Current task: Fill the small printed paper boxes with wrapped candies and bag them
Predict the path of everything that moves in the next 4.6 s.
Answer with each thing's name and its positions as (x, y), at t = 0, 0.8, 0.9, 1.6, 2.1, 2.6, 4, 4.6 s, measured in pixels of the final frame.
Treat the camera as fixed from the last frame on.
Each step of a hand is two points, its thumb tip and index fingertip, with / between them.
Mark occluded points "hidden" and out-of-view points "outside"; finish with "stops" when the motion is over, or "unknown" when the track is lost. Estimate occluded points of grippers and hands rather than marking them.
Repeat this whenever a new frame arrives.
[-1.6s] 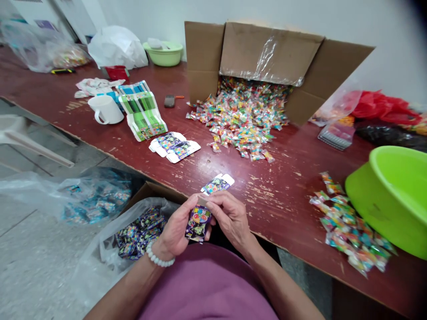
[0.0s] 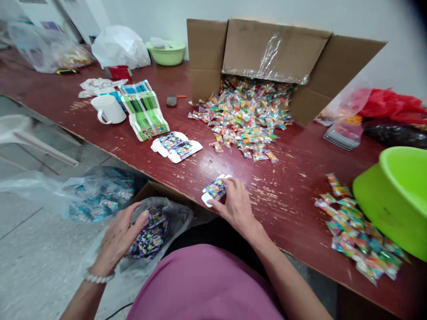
purple printed paper box: (217, 188) (220, 192) (220, 196) (229, 244) (213, 228) (212, 226) (219, 223) (212, 223)
left hand: (151, 211)/(147, 204) (209, 195)/(209, 195) (209, 197)/(208, 190) (223, 220)/(226, 215) (219, 206)/(212, 189) (229, 233)/(223, 233) (219, 209)/(217, 205) (209, 196)/(226, 204)
right hand: (209, 201)/(219, 182) (215, 204)/(228, 185) (215, 205)/(227, 187) (216, 205)/(218, 207) (223, 209)/(222, 199) (223, 208)/(228, 198) (226, 201)/(225, 206) (225, 205)/(222, 208)

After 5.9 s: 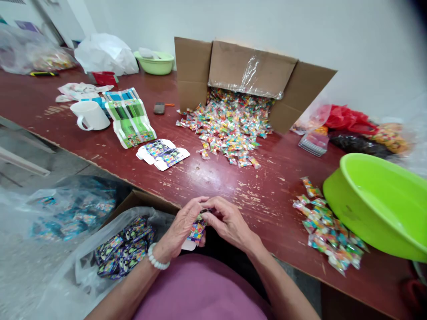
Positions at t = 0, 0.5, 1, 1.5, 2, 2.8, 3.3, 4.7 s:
purple printed paper box: (197, 228) (186, 244) (173, 245) (199, 225) (193, 225) (189, 231) (190, 231) hidden
left hand: (203, 203)/(208, 200) (187, 233)/(185, 233) (181, 249)/(186, 239) (206, 229)/(210, 212) (193, 200)/(207, 213) (195, 204)/(204, 208) (197, 206)/(209, 206) (176, 166)/(167, 157)
right hand: (208, 209)/(203, 209) (236, 154)/(241, 147) unknown

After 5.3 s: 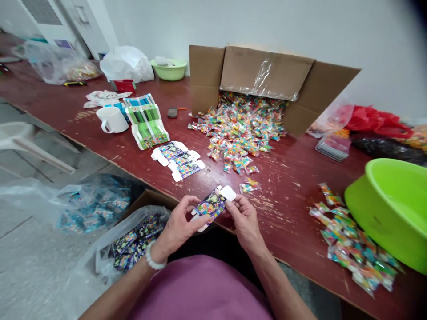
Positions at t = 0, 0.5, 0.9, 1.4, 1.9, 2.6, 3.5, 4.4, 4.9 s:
purple printed paper box: (212, 206) (213, 226) (214, 217) (217, 223) (215, 231) (212, 228) (215, 229) (201, 227) (210, 210)
orange wrapped candy: (252, 182) (252, 182) (252, 182) (252, 182) (252, 182) (252, 182) (252, 182) (248, 187) (223, 203)
left hand: (210, 216)/(204, 205) (226, 244)/(224, 240) (225, 224)/(222, 227) (218, 221)/(210, 200) (215, 218)/(214, 213) (211, 202)/(224, 217) (218, 222)/(222, 220) (206, 225)/(205, 217) (226, 211)/(216, 199)
right hand: (226, 201)/(226, 200) (221, 212)/(216, 201) (221, 210)/(213, 207) (223, 208)/(225, 200) (223, 210)/(223, 202) (219, 209)/(220, 212) (239, 192)/(235, 190) (253, 187)/(254, 188) (230, 200)/(226, 198)

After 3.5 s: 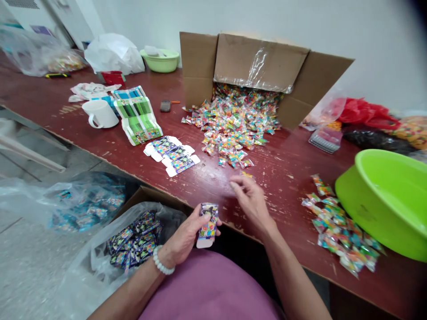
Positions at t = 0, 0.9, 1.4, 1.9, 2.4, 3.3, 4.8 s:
purple printed paper box: (207, 222) (193, 223) (203, 203) (200, 212) (206, 216) (202, 221) hidden
orange wrapped candy: (247, 175) (241, 179) (216, 197) (225, 190) hidden hidden hidden
left hand: (211, 215)/(216, 213) (199, 219)/(199, 211) (220, 204)/(210, 193) (215, 214)/(210, 201) (219, 211)/(218, 205) (202, 193)/(216, 200) (179, 172)/(173, 161)
right hand: (232, 185)/(229, 184) (246, 179)/(247, 181) (223, 193)/(220, 191) (233, 185)/(233, 189) (222, 196)/(218, 198) (209, 208)/(209, 210) (216, 198)/(213, 196)

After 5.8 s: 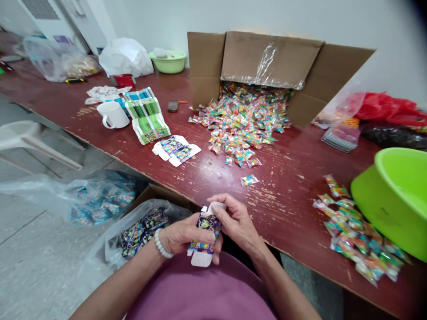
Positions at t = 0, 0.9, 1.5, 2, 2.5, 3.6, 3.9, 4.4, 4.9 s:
purple printed paper box: (206, 235) (211, 211) (211, 222) (210, 222) (206, 220) (213, 223) (201, 235) (194, 219) (205, 217)
wrapped candy: (250, 180) (250, 180) (250, 180) (250, 180) (250, 180) (250, 180) (249, 179) (238, 185) hidden
left hand: (215, 238)/(219, 243) (215, 211)/(205, 193) (213, 209)/(209, 202) (213, 210)/(209, 204) (205, 196)/(220, 208) (218, 212)/(221, 209) (200, 233)/(197, 227) (198, 227)/(202, 220) (214, 220)/(216, 210)
right hand: (214, 206)/(209, 204) (221, 197)/(223, 191) (221, 199)/(218, 205) (219, 201)/(221, 202) (217, 203)/(215, 205) (234, 189)/(232, 191) (250, 179)/(254, 173) (241, 183)/(243, 188) (220, 205)/(216, 199)

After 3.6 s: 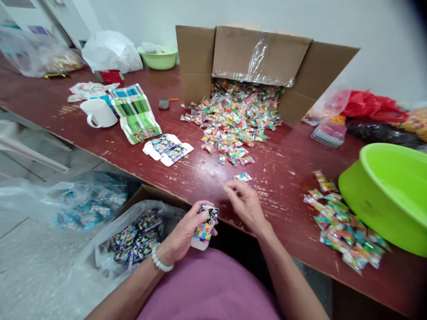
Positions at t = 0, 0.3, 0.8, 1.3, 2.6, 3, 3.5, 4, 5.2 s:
purple printed paper box: (205, 224) (192, 237) (186, 221) (196, 218) (198, 225) (194, 222) (195, 220) (193, 216) hidden
wrapped candy: (243, 177) (241, 178) (230, 184) hidden hidden hidden hidden hidden hidden
left hand: (210, 212)/(213, 209) (193, 234)/(189, 228) (190, 229)/(194, 221) (206, 221)/(208, 210) (202, 203)/(209, 212) (197, 198)/(205, 208) (196, 200)/(202, 213) (194, 194)/(199, 207) (94, 221)/(93, 222)
right hand: (226, 189)/(224, 190) (242, 177)/(246, 171) (234, 182)/(235, 187) (211, 205)/(208, 199) (205, 204)/(200, 204) (201, 211)/(196, 201) (202, 205)/(200, 205) (201, 207)/(197, 205) (222, 195)/(221, 193)

